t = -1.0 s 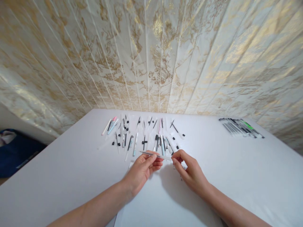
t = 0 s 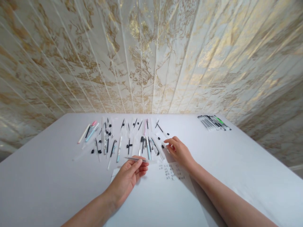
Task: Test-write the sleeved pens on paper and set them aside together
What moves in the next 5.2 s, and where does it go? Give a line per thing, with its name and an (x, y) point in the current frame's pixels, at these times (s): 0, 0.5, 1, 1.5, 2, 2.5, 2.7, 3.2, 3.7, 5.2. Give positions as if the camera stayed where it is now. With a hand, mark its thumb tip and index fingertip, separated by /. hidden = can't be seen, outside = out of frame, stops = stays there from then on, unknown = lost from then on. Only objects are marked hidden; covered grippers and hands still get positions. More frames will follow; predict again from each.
small black pen end plug: (163, 146) (164, 147) (156, 157) (157, 157) (155, 158) stops
right hand: (169, 145)/(165, 143) (167, 149)/(164, 148) (155, 158)/(158, 157) (156, 158)/(159, 157) (156, 159)/(155, 158) (156, 161)/(157, 160) (156, 161)/(157, 160) (155, 161)/(156, 160) (156, 159)/(157, 165) (154, 161)/(159, 167)

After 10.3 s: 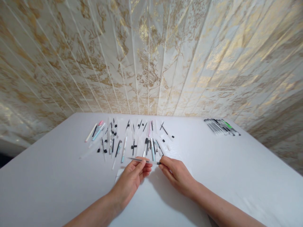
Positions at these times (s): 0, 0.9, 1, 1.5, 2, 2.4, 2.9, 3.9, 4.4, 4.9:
clear gel pen: (144, 161) (148, 161) (149, 160) (157, 169) (176, 149) (175, 142) (161, 172) (172, 149) (174, 148) (180, 147)
small black pen end plug: (159, 163) (163, 163) (163, 161) (173, 175) (181, 163) (174, 153) (170, 179) (172, 160) (175, 159) (194, 153)
clear pen cap: hidden hidden hidden hidden hidden (169, 147) (155, 167) hidden hidden hidden
left hand: (146, 159)/(148, 161) (143, 157)/(147, 159) (143, 157)/(147, 158) (150, 163)/(156, 169) (150, 164)/(157, 172) (150, 164)/(158, 173) (155, 169)/(159, 171) (154, 176)/(158, 175) (148, 177)/(152, 174) (151, 174)/(153, 178)
right hand: (161, 166)/(165, 172) (161, 165)/(166, 172) (162, 164)/(166, 170) (156, 174)/(158, 170) (173, 153)/(166, 149) (172, 149)/(170, 146) (160, 168)/(160, 166) (169, 156)/(167, 152) (169, 152)/(168, 150) (179, 143)/(173, 144)

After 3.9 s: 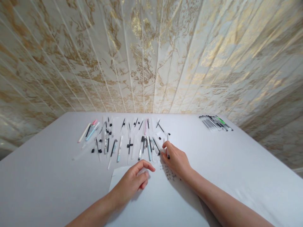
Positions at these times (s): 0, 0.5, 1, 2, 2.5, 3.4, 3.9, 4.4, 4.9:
clear gel pen: (168, 146) (170, 146) (175, 144) (180, 165) (179, 172) stops
small black pen end plug: (169, 157) (171, 156) (189, 149) (194, 162) (194, 176) (192, 174) stops
left hand: (150, 173)/(154, 172) (144, 175)/(148, 172) (147, 172)/(149, 176) (148, 194)/(159, 197) (148, 194)/(159, 195) (147, 194)/(163, 188) (147, 193)/(162, 189) stops
right hand: (165, 153)/(163, 149) (165, 150)/(164, 148) (175, 140)/(168, 141) (164, 165)/(168, 169) (164, 169)/(166, 171) (164, 170)/(167, 174) stops

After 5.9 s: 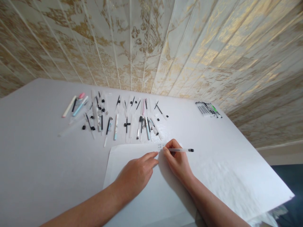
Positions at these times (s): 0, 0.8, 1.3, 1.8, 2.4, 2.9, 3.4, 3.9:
clear gel pen: (178, 149) (189, 147) (206, 139) (202, 141) (182, 154) (175, 154) stops
small black pen end plug: (191, 150) (206, 148) (221, 144) (220, 144) (201, 151) (195, 148) (190, 144) (191, 145)
clear pen cap: hidden hidden hidden (151, 152) (153, 161) (155, 159) (154, 158) (158, 157)
left hand: (146, 167)/(159, 165) (146, 167)/(159, 166) (145, 161)/(151, 160) (151, 153)/(154, 153) (159, 163)/(160, 167) (158, 163)/(159, 163) (158, 159)/(157, 164) (157, 159)/(158, 165)
right hand: (164, 148)/(167, 152) (174, 142)/(176, 147) (192, 133)/(194, 137) (187, 135)/(186, 138) (171, 152)/(170, 156) (166, 151)/(168, 156) (166, 149)/(166, 155) (165, 150)/(166, 155)

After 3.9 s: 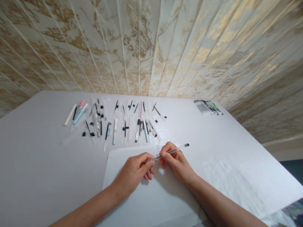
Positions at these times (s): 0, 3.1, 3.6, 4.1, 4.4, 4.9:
clear gel pen: (169, 153) (201, 109) stops
right hand: (160, 151)/(162, 156) (202, 113)/(203, 113) (204, 116)/(203, 117) (203, 116)/(201, 117) (201, 116)/(200, 115) (168, 124)/(167, 123)

